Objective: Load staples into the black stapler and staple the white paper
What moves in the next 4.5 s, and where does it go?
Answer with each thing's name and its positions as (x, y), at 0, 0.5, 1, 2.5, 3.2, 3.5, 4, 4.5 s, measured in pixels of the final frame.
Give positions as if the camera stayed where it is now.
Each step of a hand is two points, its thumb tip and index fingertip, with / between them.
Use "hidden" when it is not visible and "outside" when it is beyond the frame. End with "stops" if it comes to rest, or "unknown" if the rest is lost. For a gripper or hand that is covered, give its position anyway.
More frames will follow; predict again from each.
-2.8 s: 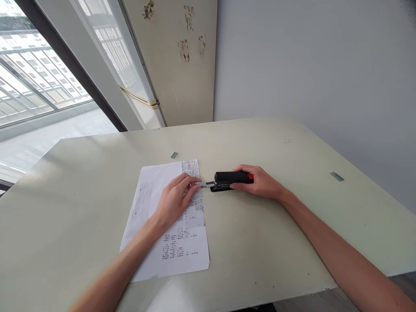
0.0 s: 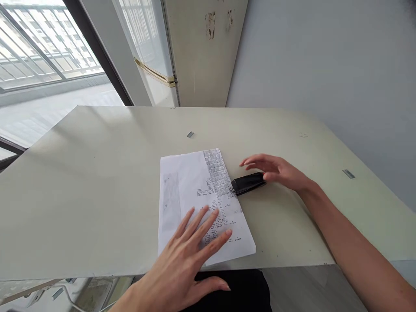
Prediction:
black stapler: (250, 183) (241, 191) (240, 193) (244, 191) (240, 194) (269, 181) (245, 191) (255, 187)
left hand: (245, 270)/(255, 226) (249, 230)/(261, 201) (250, 226)/(260, 199) unknown
right hand: (278, 171)/(266, 163) (244, 163)/(236, 161) (243, 167)/(237, 161) (244, 164)/(241, 161) (243, 168)/(238, 161) (241, 172)/(235, 159) (249, 164)/(243, 158) (281, 165)/(278, 179)

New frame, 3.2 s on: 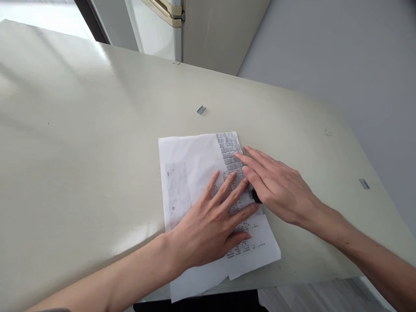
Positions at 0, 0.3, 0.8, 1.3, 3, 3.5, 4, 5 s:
black stapler: (257, 196) (303, 186) (265, 193) (272, 185) (325, 146) (248, 151) (246, 155) (245, 157)
white paper with writing: (212, 208) (213, 209) (210, 206) (197, 201) (321, 171) (318, 173) stops
left hand: (271, 232)/(280, 200) (272, 233)/(285, 197) (264, 232)/(279, 203) (247, 221)/(263, 194) (334, 158)/(333, 154) (243, 128)/(242, 132) (244, 132)/(245, 137) (233, 115)/(234, 124)
right hand: (268, 165)/(256, 151) (263, 168)/(254, 149) (285, 164)/(269, 150) (315, 166)/(303, 181) outside/(373, 160) (301, 126)/(283, 153) (302, 132)/(286, 138) (274, 158)/(270, 152)

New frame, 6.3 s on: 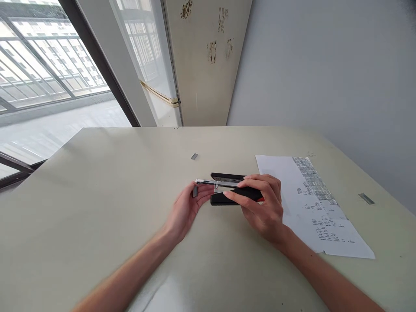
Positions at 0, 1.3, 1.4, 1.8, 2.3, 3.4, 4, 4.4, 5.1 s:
black stapler: (234, 189) (232, 180) (232, 177) (212, 167) (203, 154) stops
white paper with writing: (307, 203) (307, 203) (307, 203) (307, 203) (307, 203) (307, 203) (299, 193) (289, 196) (224, 237)
short strip of staples: (195, 192) (194, 205) (188, 198) (185, 197) (181, 197) (358, 198) (377, 212) stops
left hand: (219, 178)/(229, 181) (234, 193)/(235, 176) (229, 187)/(231, 180) (220, 179)/(223, 176) (212, 172)/(225, 176) (218, 172)/(230, 173) (219, 171)/(230, 174) (220, 172)/(230, 175) (253, 219)/(259, 198)
right hand: (263, 186)/(248, 189) (255, 180)/(256, 171) (254, 176)/(256, 167) (233, 166)/(234, 156) (219, 182)/(214, 172) (388, 202)/(390, 198) (353, 216)/(350, 195) (341, 222)/(336, 199) (279, 262)/(275, 227)

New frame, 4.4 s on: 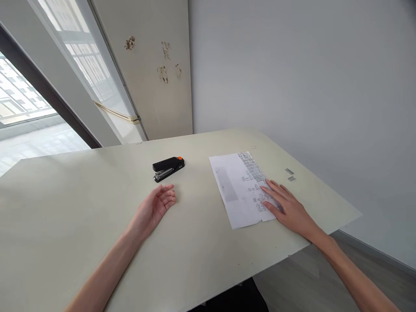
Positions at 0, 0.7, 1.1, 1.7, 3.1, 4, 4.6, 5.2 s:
black stapler: (169, 167) (169, 167) (169, 167) (171, 172) (208, 200) (211, 200) stops
white paper with writing: (243, 188) (188, 237) (177, 247) (170, 243) (129, 254) stops
left hand: (185, 182)/(194, 183) (217, 214)/(221, 196) (218, 217)/(218, 193) (220, 225)/(222, 206) (188, 207)/(180, 186) (187, 205)/(179, 187) stops
right hand: (286, 199)/(282, 182) (242, 245)/(234, 216) (234, 186)/(231, 175) (196, 165)/(193, 161) (238, 178)/(229, 184) (241, 171)/(234, 176) stops

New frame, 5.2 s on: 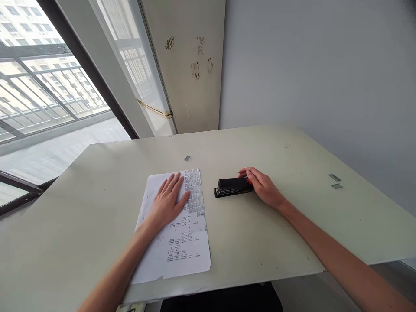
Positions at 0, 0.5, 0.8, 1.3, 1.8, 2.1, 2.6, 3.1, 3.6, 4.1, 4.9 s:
short strip of staples: (187, 158) (187, 158) (187, 158) (187, 158) (187, 158) (187, 158) (187, 158) (187, 158) (188, 158) (189, 158) (201, 192)
left hand: (210, 188)/(205, 173) (205, 184)/(202, 169) (205, 184)/(201, 169) (205, 184)/(201, 169) (216, 184)/(213, 172) (245, 187)/(242, 182) (232, 189)/(230, 186) (226, 183)/(222, 180) (211, 153)/(209, 152) (211, 154)/(214, 153) (229, 188)/(229, 188)
right hand: (268, 167)/(260, 171) (268, 167)/(260, 173) (267, 167)/(260, 173) (268, 166)/(260, 173) (268, 165)/(261, 174) (265, 170)/(259, 177) (261, 174)/(260, 181) stops

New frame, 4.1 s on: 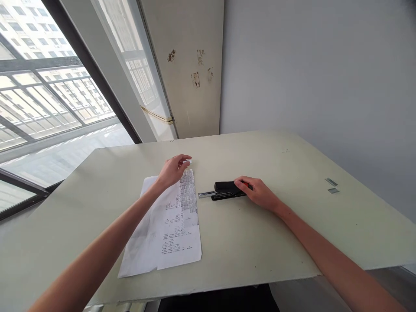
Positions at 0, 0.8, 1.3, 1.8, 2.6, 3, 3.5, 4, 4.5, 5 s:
black stapler: (230, 190) (229, 191) (230, 190) (228, 191) (231, 189) (231, 192) (231, 196) (232, 204) (234, 215) (236, 217)
white paper with writing: (165, 221) (165, 221) (165, 221) (165, 221) (165, 221) (165, 221) (160, 226) (162, 238) (166, 239) (178, 238)
short strip of staples: (189, 162) (199, 195) (204, 195) (210, 198) hidden hidden hidden hidden hidden hidden
left hand: (210, 159)/(213, 157) (226, 191)/(226, 191) (231, 194)/(230, 190) (231, 200)/(232, 196) (244, 195)/(239, 182) (205, 215)/(208, 198) (193, 277)/(195, 230) (196, 294)/(198, 245) (192, 275)/(211, 254) (207, 277)/(228, 259)
right hand: (257, 178)/(256, 186) (257, 178)/(256, 187) (257, 178)/(256, 187) (256, 177)/(251, 182) (257, 179)/(250, 179) (254, 189)/(252, 183) (254, 190)/(253, 186) (255, 199)/(255, 193) (260, 211)/(258, 203) (258, 214)/(257, 205)

